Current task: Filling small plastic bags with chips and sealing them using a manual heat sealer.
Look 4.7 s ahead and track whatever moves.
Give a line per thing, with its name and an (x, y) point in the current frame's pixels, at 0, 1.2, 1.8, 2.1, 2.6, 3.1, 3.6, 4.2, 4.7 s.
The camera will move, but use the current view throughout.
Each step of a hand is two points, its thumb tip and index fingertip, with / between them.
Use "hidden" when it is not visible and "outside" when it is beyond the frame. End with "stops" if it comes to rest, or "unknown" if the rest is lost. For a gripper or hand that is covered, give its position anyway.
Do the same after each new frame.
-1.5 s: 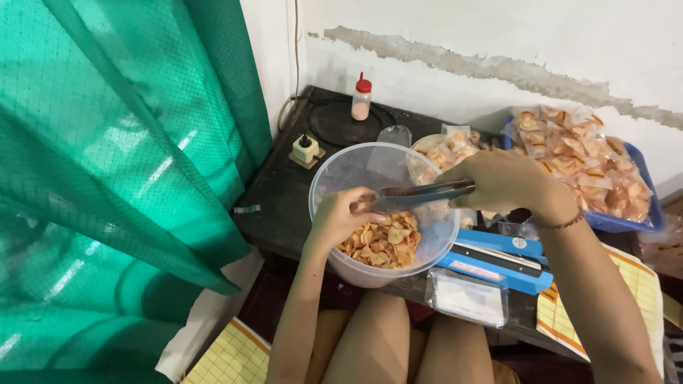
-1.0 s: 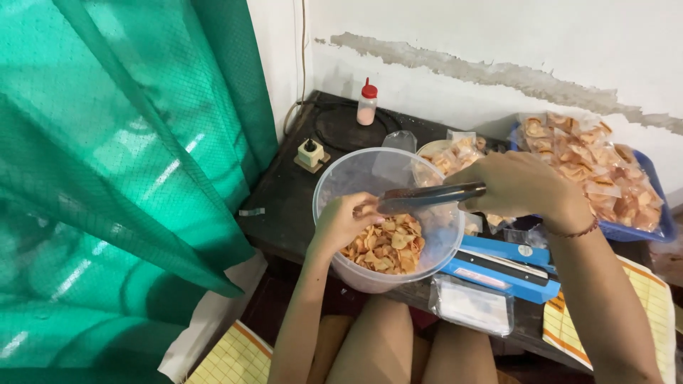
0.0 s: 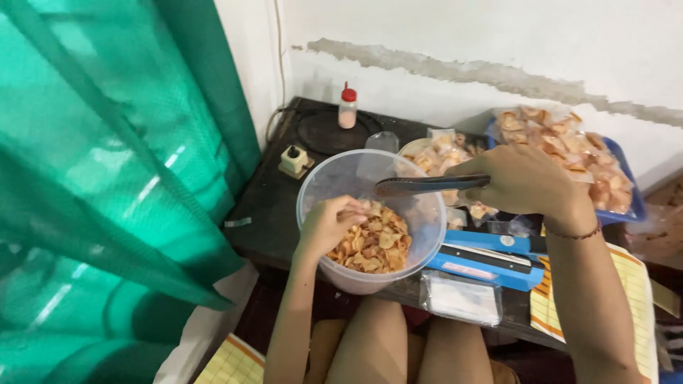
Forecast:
metal tongs: (432, 185) (423, 217) (423, 216) (421, 216) (420, 218) (421, 219) (414, 213) (395, 220) (401, 205)
small clear plastic bag: (356, 206) (355, 212) (355, 209) (353, 209) (352, 207) (350, 204) (347, 194) stops
left hand: (366, 219)/(363, 213) (361, 209)/(363, 206) (364, 209)/(364, 205) (359, 208)/(364, 205) (359, 209)/(360, 212) (361, 202)/(359, 207) (351, 195)/(348, 199) (357, 204)/(343, 191) (355, 204)/(348, 191)
right hand: (468, 191)/(443, 182) (448, 230)/(440, 221) (450, 230)/(440, 222) (447, 230)/(440, 223) (457, 223)/(428, 218) (452, 227)/(431, 211) (437, 225)/(434, 205) (401, 217)/(403, 216) (412, 199)/(415, 200)

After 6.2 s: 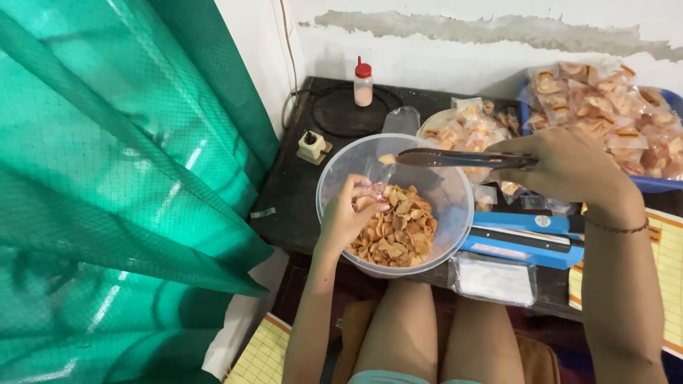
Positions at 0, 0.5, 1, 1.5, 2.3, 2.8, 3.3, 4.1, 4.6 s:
metal tongs: (466, 159) (452, 160) (447, 161) (421, 193) (406, 217) (442, 185) (453, 193) (413, 204) (450, 171)
right hand: (491, 175)/(490, 157) (480, 175)/(472, 155) (475, 175)/(464, 156) (434, 202)/(439, 185) (427, 218)/(427, 213) (464, 203)/(461, 188) (474, 219)/(474, 199) (429, 196)/(434, 206) (478, 195)/(476, 175)

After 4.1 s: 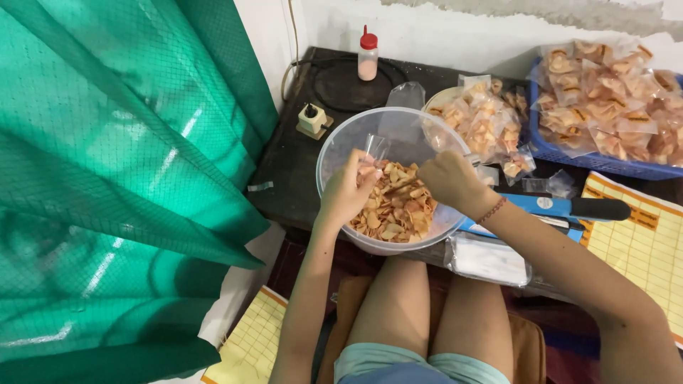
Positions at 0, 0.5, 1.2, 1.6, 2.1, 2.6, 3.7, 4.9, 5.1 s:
metal tongs: (414, 181) (455, 146) (455, 147) (449, 147) (443, 151) (441, 150) (444, 140) (427, 160) (446, 158)
small clear plastic bag: (370, 158) (370, 161) (380, 159) (381, 160) (380, 163) (379, 164) (382, 167) (374, 164) (376, 165)
left hand: (380, 174)/(372, 161) (378, 173)/(371, 160) (392, 183)/(383, 163) (395, 185)/(387, 164) (396, 183)/(389, 164) (393, 182)/(386, 163) (393, 187)/(385, 171) (388, 175)/(378, 165) (389, 179)/(379, 165)
right hand: (431, 174)/(435, 184) (482, 172)/(481, 152) (469, 186)/(464, 164) (465, 184)/(459, 161) (460, 187)/(451, 165) (467, 190)/(453, 170) (461, 174)/(463, 148) (446, 173)/(446, 164) (471, 181)/(471, 166)

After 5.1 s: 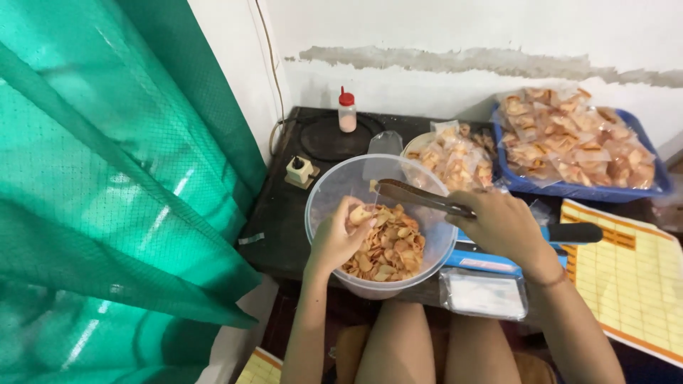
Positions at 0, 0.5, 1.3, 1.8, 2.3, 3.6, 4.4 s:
metal tongs: (425, 198) (449, 205) (442, 191) (444, 199) (437, 203) (427, 208) (425, 207)
left hand: (374, 222)/(364, 210) (378, 229)/(373, 210) (376, 225)/(367, 208) (376, 223)/(365, 207) (377, 221)/(353, 190) (363, 213)/(354, 200) (375, 213)/(361, 201)
right hand: (450, 217)/(448, 204) (468, 232)/(463, 208) (462, 225)/(458, 200) (457, 231)/(456, 208) (457, 229)/(451, 217) (444, 239)/(451, 215) (444, 240)/(450, 213)

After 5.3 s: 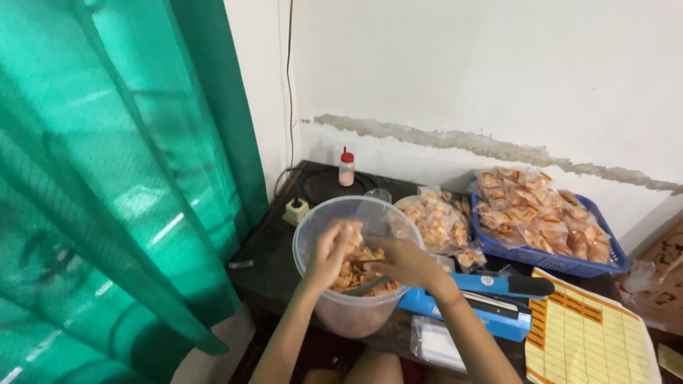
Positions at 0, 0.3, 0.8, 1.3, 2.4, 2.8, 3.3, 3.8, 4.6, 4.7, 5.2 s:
small clear plastic bag: (351, 235) (399, 271) (430, 314) (448, 305) (447, 330) (443, 332) (442, 340) (449, 352) (462, 339) (464, 339) (490, 315)
left hand: (347, 227)/(362, 225) (394, 264)/(412, 257) (432, 298)/(446, 286) (454, 320)/(446, 298) (442, 316)/(459, 320) (444, 319)/(444, 323) (441, 319)/(445, 326) (443, 323)/(455, 325) (464, 316)/(463, 316) (470, 317)/(470, 308) (494, 298)/(493, 295)
right hand: (365, 266)/(363, 241) (405, 278)/(404, 265) (442, 318)/(440, 313) (453, 322)/(453, 316) (459, 326)/(459, 326) (454, 327)/(456, 328) (454, 331)/(452, 322) (464, 339)/(462, 331) (502, 326)/(483, 322) (494, 322)/(476, 306) (498, 300)/(495, 300)

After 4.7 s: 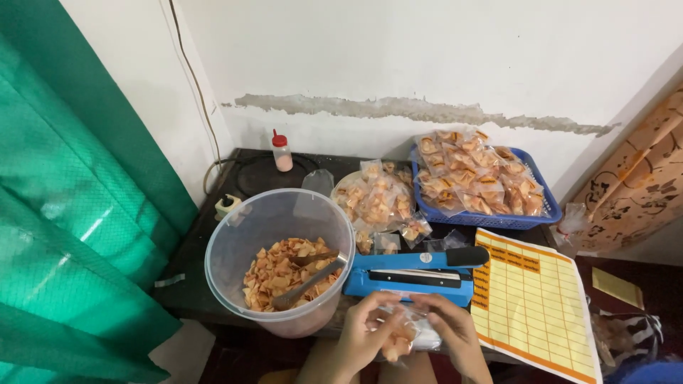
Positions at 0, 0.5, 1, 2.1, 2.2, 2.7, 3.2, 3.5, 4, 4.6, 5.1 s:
small clear plastic bag: (398, 336) (420, 309) (430, 289) (427, 343) (428, 344) (412, 342) (410, 344) (410, 345) (404, 345) (407, 375) (407, 378)
left hand: (402, 312)/(402, 301) (422, 291)/(423, 286) (430, 269)/(431, 265) (430, 317)/(429, 322) (429, 317)/(427, 321) (414, 307)/(409, 320) (406, 309)/(406, 313) (427, 317)/(416, 331) (428, 326)/(424, 335) (433, 364)/(419, 371) (437, 367)/(429, 371)
right hand: (427, 313)/(409, 297) (428, 290)/(425, 291) (436, 275)/(446, 269) (436, 317)/(433, 315) (437, 317)/(436, 318) (430, 316)/(429, 317) (428, 311)/(425, 309) (422, 312)/(424, 309) (419, 306)/(418, 303) (406, 328)/(403, 323) (405, 328)/(406, 321)

